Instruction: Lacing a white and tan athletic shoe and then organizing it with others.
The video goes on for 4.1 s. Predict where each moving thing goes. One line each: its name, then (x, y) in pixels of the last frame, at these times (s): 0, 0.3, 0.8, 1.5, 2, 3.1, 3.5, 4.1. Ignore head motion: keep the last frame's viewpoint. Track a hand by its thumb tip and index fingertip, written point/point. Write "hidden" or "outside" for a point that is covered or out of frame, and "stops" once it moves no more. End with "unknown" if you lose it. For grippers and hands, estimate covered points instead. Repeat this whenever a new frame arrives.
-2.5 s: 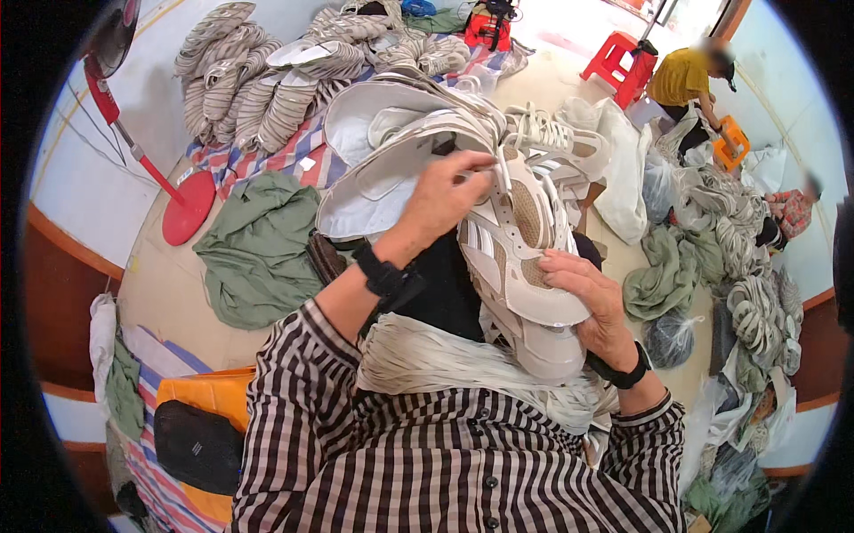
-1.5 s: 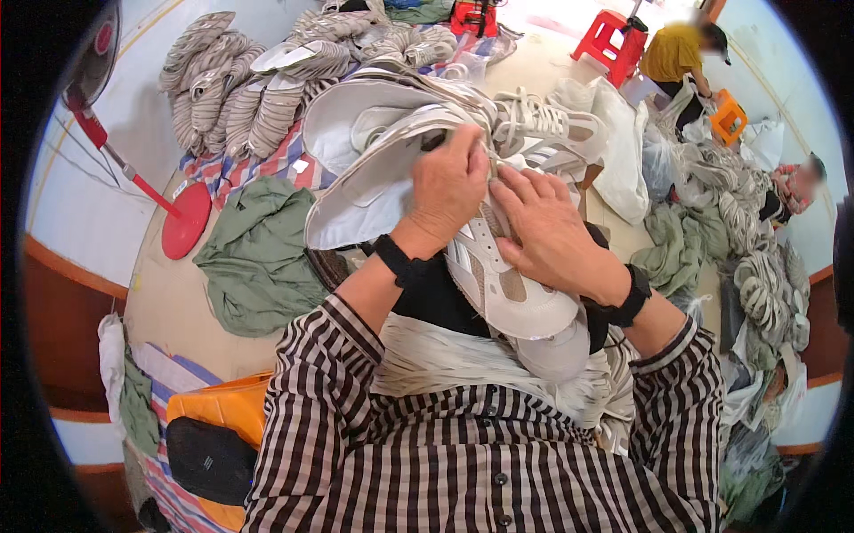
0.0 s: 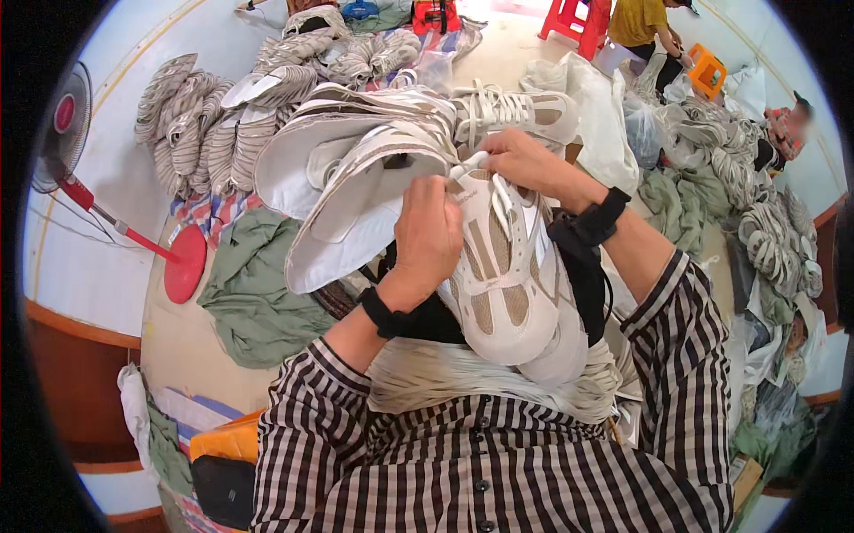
white flat shoelace: hidden hidden hidden hidden hidden hidden (526, 384) (530, 411)
left hand: (451, 201)/(446, 189) (458, 192)/(459, 168) (481, 169)/(476, 167) (483, 162)/(483, 154) (476, 226)/(513, 200) (466, 367)/(486, 361) (500, 387)/(518, 374) (436, 401)/(442, 395)
right hand: (484, 163)/(483, 164) (505, 172)/(507, 176) (504, 176)/(514, 181) (516, 178)/(505, 169) (618, 353)/(616, 342) (557, 392)/(562, 388) (562, 387)/(564, 382) (623, 412)/(615, 405)

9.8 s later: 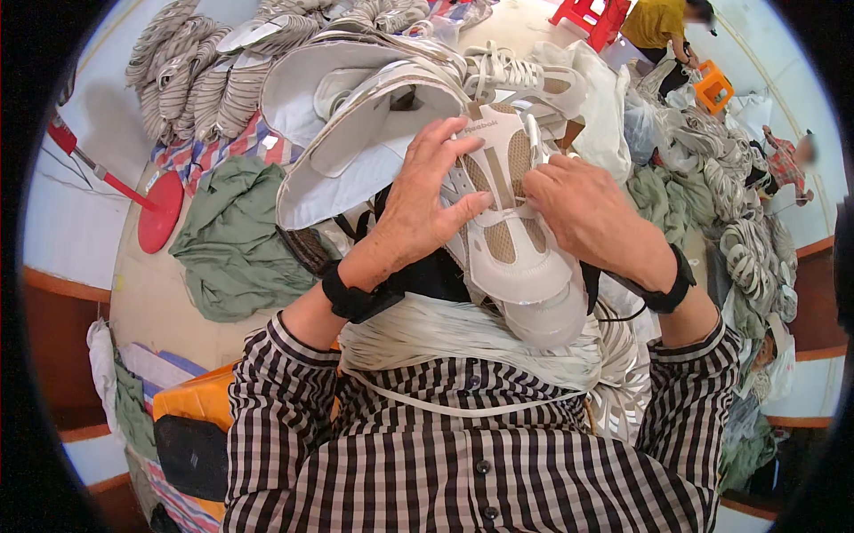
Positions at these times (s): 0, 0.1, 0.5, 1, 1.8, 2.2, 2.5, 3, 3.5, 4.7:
white flat shoelace: (467, 412) (466, 411) (465, 396) (459, 397) (461, 399) (467, 396) (469, 395) (468, 396) (465, 400) (531, 220)
left hand: (486, 202)/(476, 144) (487, 203)/(477, 145) (486, 205)/(478, 146) (485, 210)/(481, 150) (482, 213)/(481, 174) (482, 219)/(479, 207) (483, 213)/(480, 207) (415, 215)/(426, 197) (428, 243)/(424, 226) (70, 305)/(67, 302)
right hand: (546, 208)/(544, 194) (547, 208)/(545, 194) (540, 214)/(539, 200) (527, 207)/(527, 197) (525, 217)/(528, 203) (517, 219)/(519, 213) (511, 216)/(515, 210) (523, 210)/(515, 202) (519, 217)/(511, 216) (784, 295)/(788, 280)

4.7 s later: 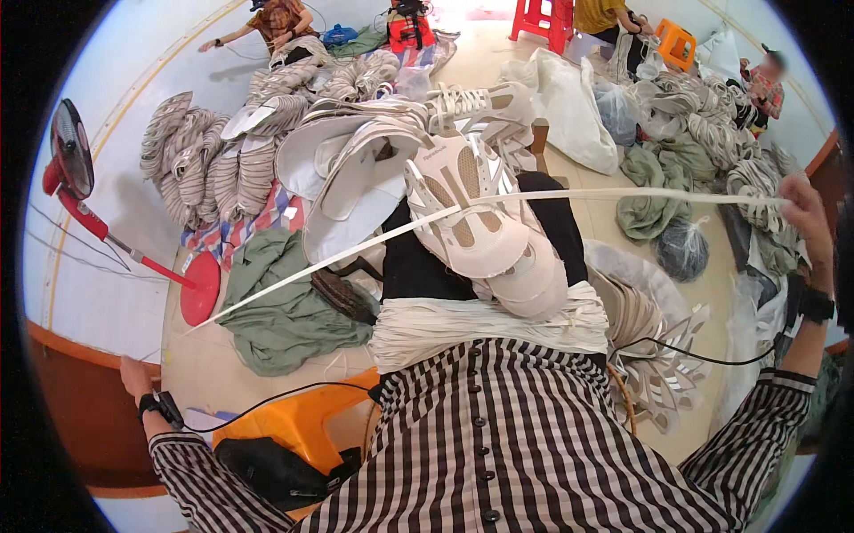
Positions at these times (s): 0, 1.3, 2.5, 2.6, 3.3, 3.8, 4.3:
white flat shoelace: (467, 204) (495, 200) (475, 213) (475, 213) (463, 219) (470, 218) (475, 218)
left hand: (130, 356)/(127, 354) (138, 398)/(140, 403) (430, 209)/(437, 207) (433, 208)/(440, 207) (416, 220)/(419, 223) (437, 223)/(434, 219) (446, 234)/(452, 227)
right hand: (786, 205)/(785, 190) (802, 276)/(808, 265) (506, 195)/(512, 197) (506, 196)/(512, 196) (504, 214)/(499, 200) (507, 204)/(507, 199) (503, 201)/(510, 198)

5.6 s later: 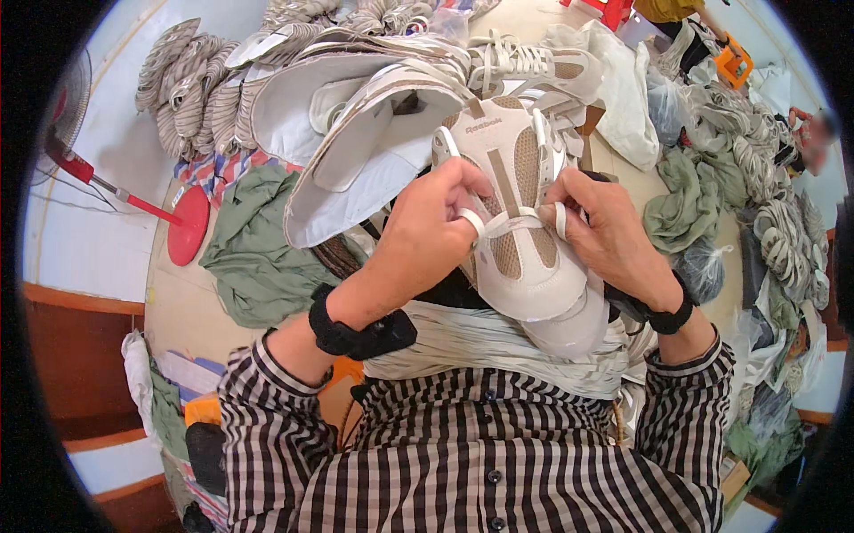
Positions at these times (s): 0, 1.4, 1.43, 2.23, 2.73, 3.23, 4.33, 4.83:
white flat shoelace: (515, 220) (509, 221) (511, 220) (528, 232) (522, 224) (520, 218) (527, 206) (500, 198)
left hand: (473, 215)/(483, 203) (480, 216)/(492, 198) (479, 216)/(493, 197) (470, 232)/(473, 208) (474, 252)/(477, 218) (484, 242)/(483, 210) (500, 201)/(480, 198) (492, 192)/(480, 191)
right hand: (557, 210)/(553, 201) (555, 222)/(519, 199) (555, 221)/(522, 198) (548, 217)/(546, 200) (555, 234)/(547, 209) (544, 229)/(542, 201) (515, 202)/(525, 186) (521, 187)/(530, 176)

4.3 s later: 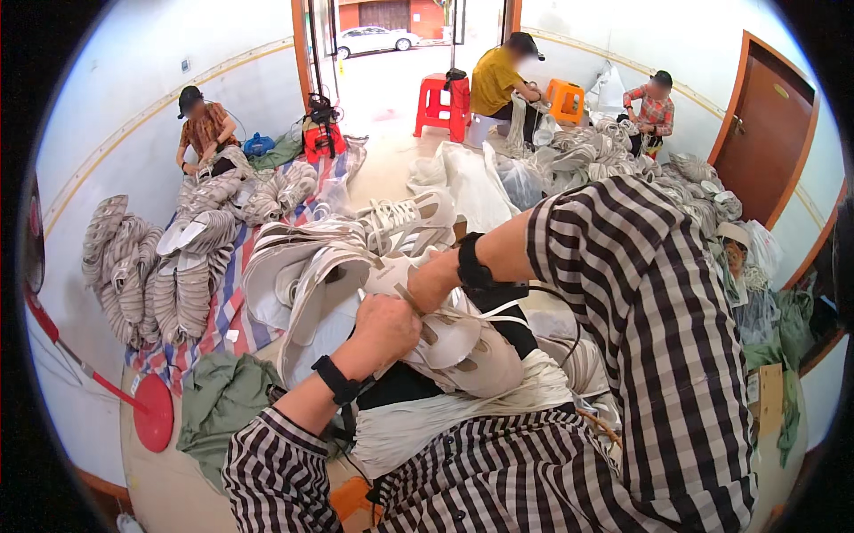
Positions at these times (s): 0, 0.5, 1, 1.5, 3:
white and tan shoe upper: (430, 322) (422, 316) (409, 312) (424, 317) (428, 316)
white flat shoelace: (434, 314) (414, 317) (403, 308) (415, 313) (423, 307)
left hand: (414, 318)/(400, 323) (406, 315)/(399, 319) (391, 306)/(387, 313) (385, 273)/(391, 287) (406, 266)/(413, 271)
right hand: (424, 316)/(428, 303) (424, 304)/(428, 295) (411, 288)/(415, 284) (401, 266)/(405, 276) (410, 255)/(408, 260)

